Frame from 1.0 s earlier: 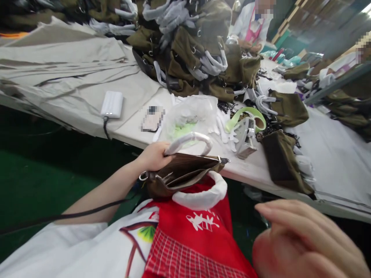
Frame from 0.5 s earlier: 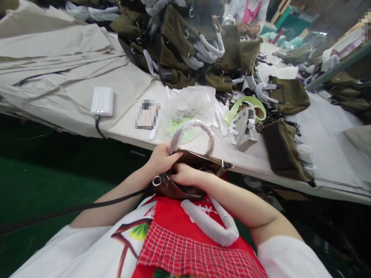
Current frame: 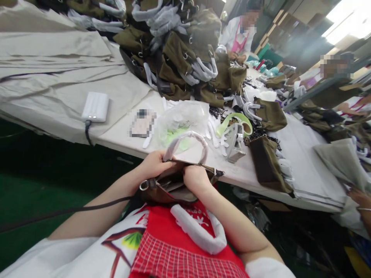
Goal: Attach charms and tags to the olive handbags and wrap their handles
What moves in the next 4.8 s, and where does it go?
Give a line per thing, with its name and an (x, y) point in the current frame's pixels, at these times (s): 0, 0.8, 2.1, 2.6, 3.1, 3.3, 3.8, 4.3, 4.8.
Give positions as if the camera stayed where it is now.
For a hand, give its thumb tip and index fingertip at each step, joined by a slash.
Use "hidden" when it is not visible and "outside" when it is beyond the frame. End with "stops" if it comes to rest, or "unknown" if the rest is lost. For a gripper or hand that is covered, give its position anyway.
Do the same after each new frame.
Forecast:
olive handbag with white-wrapped handles: (177, 184) hidden (174, 184) (176, 186) (174, 186) (182, 188) (193, 192) (180, 189) (187, 186)
right hand: (184, 173)/(182, 176) (199, 148)/(194, 154) (178, 175)/(179, 177) (180, 173)/(178, 179) (160, 185)/(160, 185) (168, 179)/(163, 179) (184, 182)/(186, 190) (184, 174)/(182, 179) (234, 171)/(233, 168)

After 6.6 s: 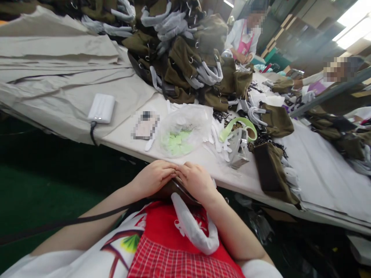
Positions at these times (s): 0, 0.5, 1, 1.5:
olive handbag with white-wrapped handles: (179, 189) (171, 185) stops
left hand: (175, 174)/(178, 175) (169, 167)/(171, 173) stops
right hand: (178, 172)/(177, 173) (179, 176)/(177, 181) (180, 182)/(178, 188) (179, 181)/(177, 186)

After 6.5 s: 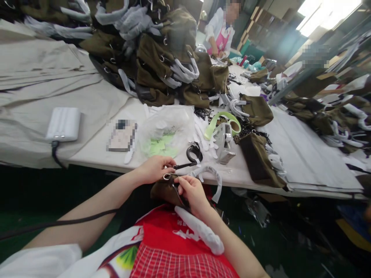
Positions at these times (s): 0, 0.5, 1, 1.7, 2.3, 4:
left hand: (174, 170)/(175, 169) (173, 174)/(177, 176) unknown
right hand: (178, 177)/(174, 182) (173, 174)/(172, 181) (177, 174)/(174, 180) (177, 176)/(174, 185) (179, 177)/(175, 188) (187, 187)/(190, 177)

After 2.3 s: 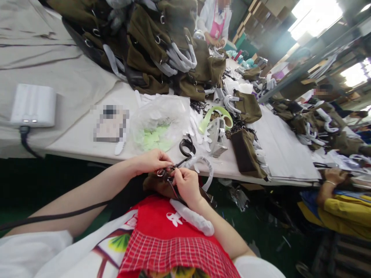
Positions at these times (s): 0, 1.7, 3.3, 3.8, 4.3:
olive handbag with white-wrapped handles: (169, 188) (172, 187) (177, 184) (173, 187) (156, 191)
coiled black shoulder strap: (187, 149) (190, 148) (188, 149) (186, 155) (184, 161)
right hand: (175, 170)/(171, 180) (185, 180)/(187, 169) (186, 174)/(185, 171) (190, 201)/(187, 198) (169, 193)/(166, 190)

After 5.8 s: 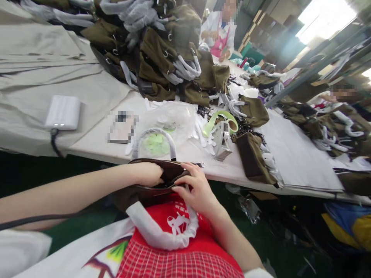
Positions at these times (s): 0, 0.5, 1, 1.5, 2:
olive handbag with white-wrapped handles: (154, 187) (155, 178) (163, 176) stops
right hand: (176, 187)/(175, 184) (202, 176)/(200, 168) (211, 170)/(206, 167) (199, 157)/(197, 155) (206, 144)/(202, 144)

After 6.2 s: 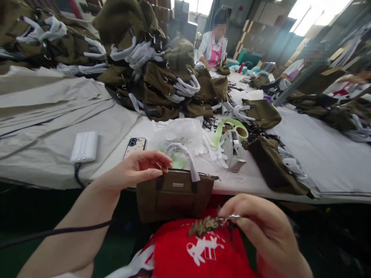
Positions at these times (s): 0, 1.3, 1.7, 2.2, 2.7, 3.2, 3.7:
olive handbag with white-wrapped handles: (176, 195) (176, 195) (176, 195) (176, 195) (173, 197) (171, 202) (169, 202)
brown charm with metal clasp: (208, 225) (199, 194) (201, 200) (200, 209) (193, 197) (184, 194) (189, 191)
left hand: (163, 172)/(170, 165) (198, 193)/(194, 197) (198, 194)/(198, 193) (201, 197)/(198, 203) (191, 176)/(189, 174) (195, 178)/(190, 185) (187, 183)/(183, 188)
right hand: (234, 216)/(229, 223) (207, 191)/(203, 191) (204, 197)/(200, 205) (207, 199)/(206, 210) (203, 189)/(207, 194) (195, 184)/(197, 190) (193, 181)/(191, 189)

